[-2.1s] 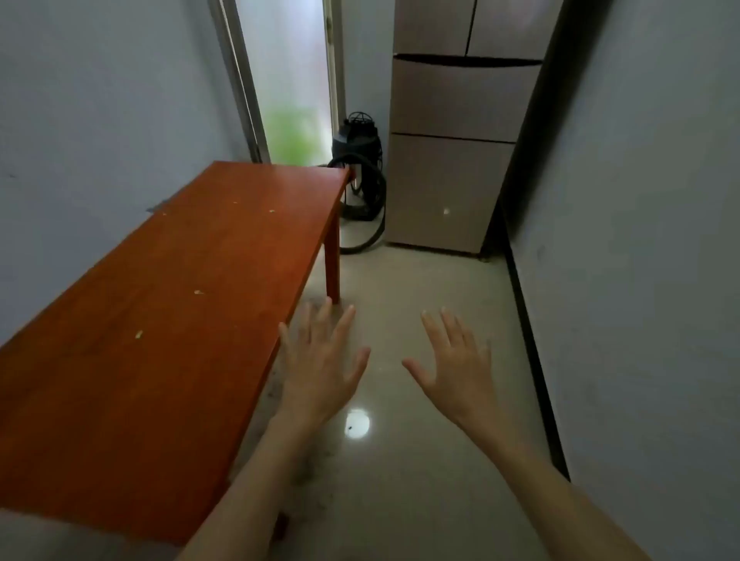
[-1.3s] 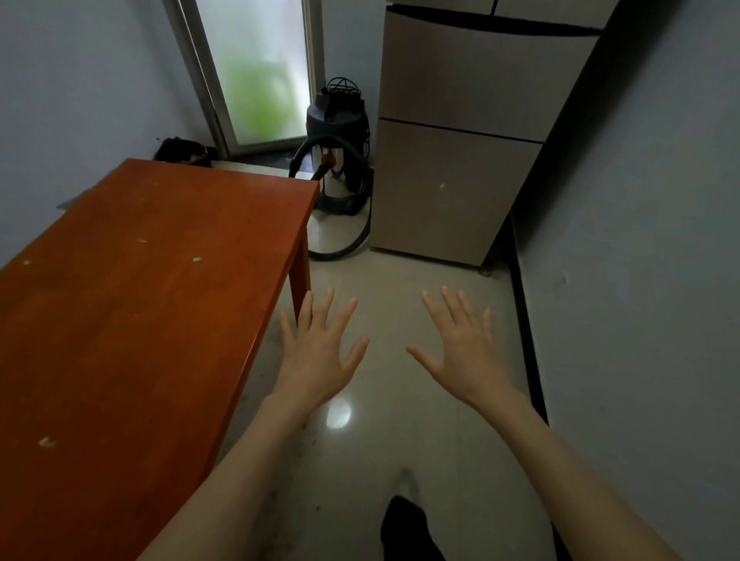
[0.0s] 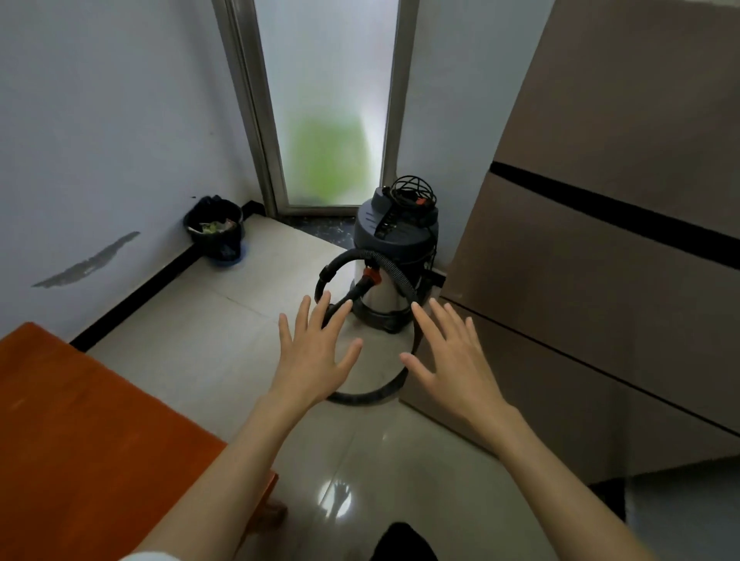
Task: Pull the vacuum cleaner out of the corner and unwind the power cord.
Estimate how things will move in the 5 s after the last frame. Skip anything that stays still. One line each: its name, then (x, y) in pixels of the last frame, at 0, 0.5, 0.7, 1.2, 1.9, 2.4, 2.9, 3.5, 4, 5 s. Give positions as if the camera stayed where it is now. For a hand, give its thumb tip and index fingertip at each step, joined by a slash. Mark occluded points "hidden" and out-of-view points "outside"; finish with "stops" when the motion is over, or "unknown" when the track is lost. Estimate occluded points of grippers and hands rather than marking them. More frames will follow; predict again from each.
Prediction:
grey canister vacuum cleaner: (395, 245) (395, 245) (395, 245) (395, 245) (395, 245) (398, 250) (375, 262) (339, 287) (323, 313) (340, 376)
left hand: (360, 334)/(348, 295) (338, 213)/(325, 191) (327, 198)/(315, 180) (327, 172)/(336, 174) (361, 214)/(373, 207) (354, 231)/(370, 224) (328, 233)/(344, 233) (295, 235)/(311, 243) (285, 253)/(303, 260) (325, 304)/(337, 314)
right hand: (401, 348)/(414, 295) (358, 205)/(364, 174) (353, 188)/(362, 163) (364, 182)/(383, 175) (389, 202)/(400, 210) (389, 208)/(402, 217) (358, 219)/(366, 232) (318, 236)/(322, 258) (304, 259)/(302, 268) (324, 324)/(321, 339)

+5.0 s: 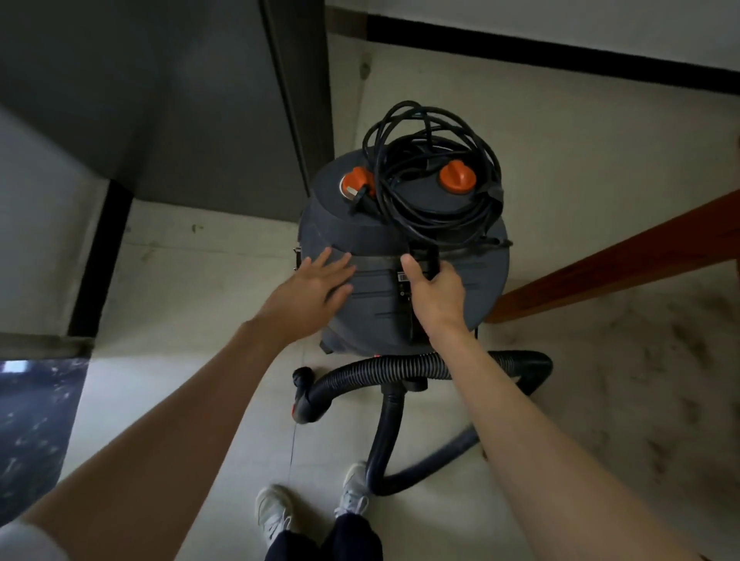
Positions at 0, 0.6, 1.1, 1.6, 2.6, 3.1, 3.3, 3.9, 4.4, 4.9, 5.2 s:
grey canister vacuum cleaner: (402, 254) (405, 243) (426, 241) (443, 224) (483, 213) (472, 142) (471, 131) (474, 45) outside outside outside
left hand: (348, 284)/(354, 255) (356, 221)/(353, 190) (394, 221)/(387, 196) (411, 213)/(403, 192) (444, 173)/(405, 138) (443, 102)/(426, 66) (436, 92)/(425, 52) outside outside outside outside
right hand: (408, 251)/(418, 260) (435, 222)/(445, 209) (451, 212)/(477, 208) (465, 207)/(488, 178) (487, 216)/(496, 220) (527, 105)/(535, 73) (518, 85)/(517, 64) (511, 25)/(511, 6) outside outside outside

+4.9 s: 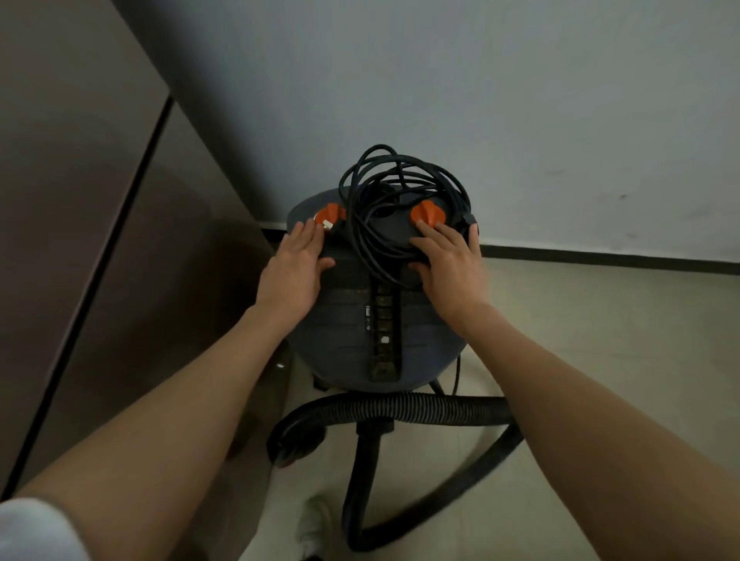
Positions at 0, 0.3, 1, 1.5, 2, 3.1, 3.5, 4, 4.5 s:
grey canister vacuum cleaner: (379, 289) (383, 244) (394, 237) (390, 239) (397, 223) (408, 227) stops
black power cord: (401, 212) (401, 212) (401, 212) (401, 212) (388, 193) (516, 185) (514, 188) (555, 222) (620, 258)
left hand: (330, 253)/(319, 213) (334, 213)/(323, 176) (359, 212)/(334, 205) (400, 211)/(375, 206) (431, 212)/(389, 218) (648, 89)/(627, 82) (577, 135)/(584, 131) (614, 197)/(624, 178) (720, 240)/(735, 216)
right hand: (416, 256)/(413, 231) (421, 218)/(418, 198) (432, 208)/(416, 192) (433, 228)/(411, 189) (480, 225)/(450, 193) (624, 143)/(573, 147) (601, 127)/(556, 122) (630, 177)/(585, 175) (711, 161)/(652, 179)

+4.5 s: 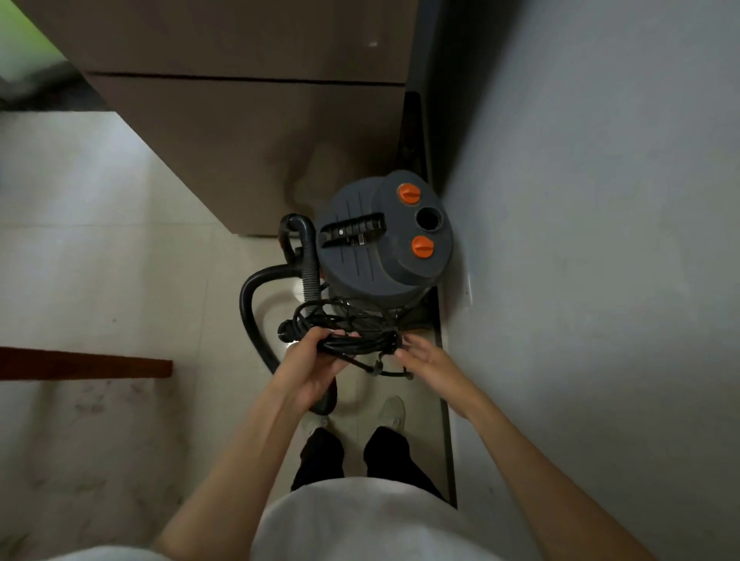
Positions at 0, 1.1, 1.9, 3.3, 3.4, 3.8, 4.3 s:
black power cord: (350, 335) (289, 264) (288, 234) (257, 262) (247, 256) (259, 258) (245, 267)
left hand: (332, 330)/(342, 331) (256, 251)/(244, 256) (268, 229)/(259, 250) (229, 245)/(219, 256) (217, 240)/(206, 253) (221, 242)/(209, 255) (224, 251)/(215, 264)
right hand: (393, 350)/(393, 338) (339, 282)/(333, 290) (342, 267)/(336, 255) (391, 285)/(375, 269) (393, 282)/(378, 272) (346, 271)/(337, 279) (402, 250)/(402, 260)

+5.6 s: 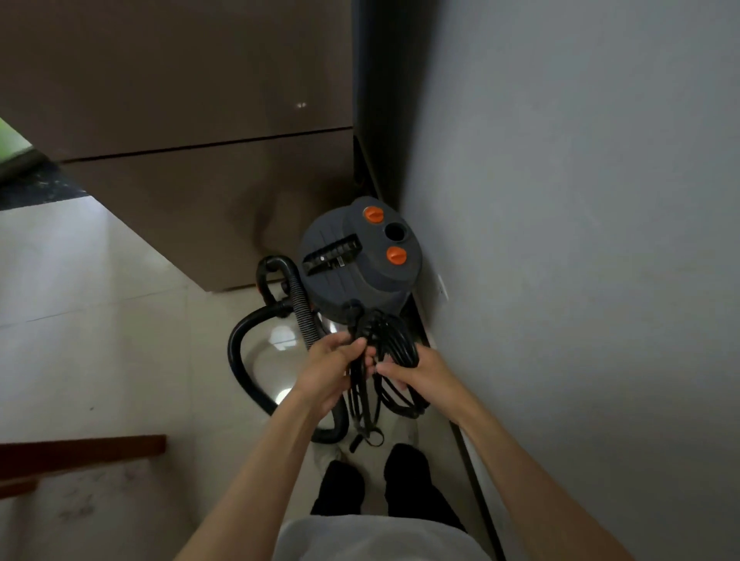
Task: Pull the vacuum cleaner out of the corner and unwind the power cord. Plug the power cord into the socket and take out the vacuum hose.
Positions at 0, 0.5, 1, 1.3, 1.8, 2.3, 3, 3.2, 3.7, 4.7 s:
black power cord: (382, 361) (414, 368) (476, 447) (457, 458) (433, 432) (401, 384) (397, 390) (397, 391) (396, 391) (399, 383)
left hand: (365, 344)/(371, 344) (406, 358)/(422, 356) (421, 339)/(441, 335) (454, 343)/(475, 342) (438, 356)/(447, 356) (395, 311)/(393, 293) (397, 286)/(395, 270) stops
right hand: (378, 366)/(385, 367) (417, 390)/(423, 382) (488, 385)/(474, 378) (479, 345)/(465, 352) (452, 313)/(443, 316) (428, 301)/(423, 301) (428, 290)/(425, 291) (428, 290)/(422, 291) (431, 289)/(425, 290) (430, 291)/(428, 292)

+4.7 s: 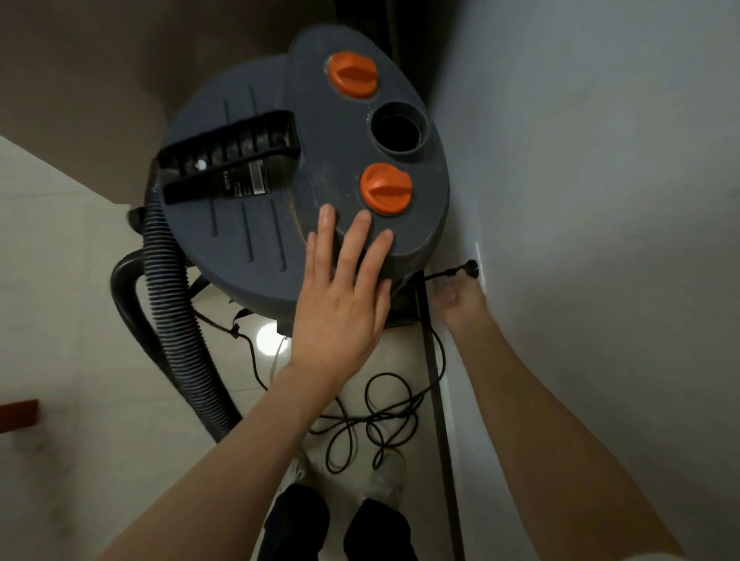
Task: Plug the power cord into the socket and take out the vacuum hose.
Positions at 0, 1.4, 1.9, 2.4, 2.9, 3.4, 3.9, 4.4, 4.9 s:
black power cord: (370, 416) (335, 403) stops
black ribbed vacuum hose: (180, 335) (165, 286) (11, 256) hidden hidden hidden hidden (211, 347) (316, 231)
left hand: (380, 275)/(377, 227) (157, 239)/(161, 234) outside/(12, 269) unknown
right hand: (456, 271)/(453, 275) (181, 206)/(217, 176) outside unknown

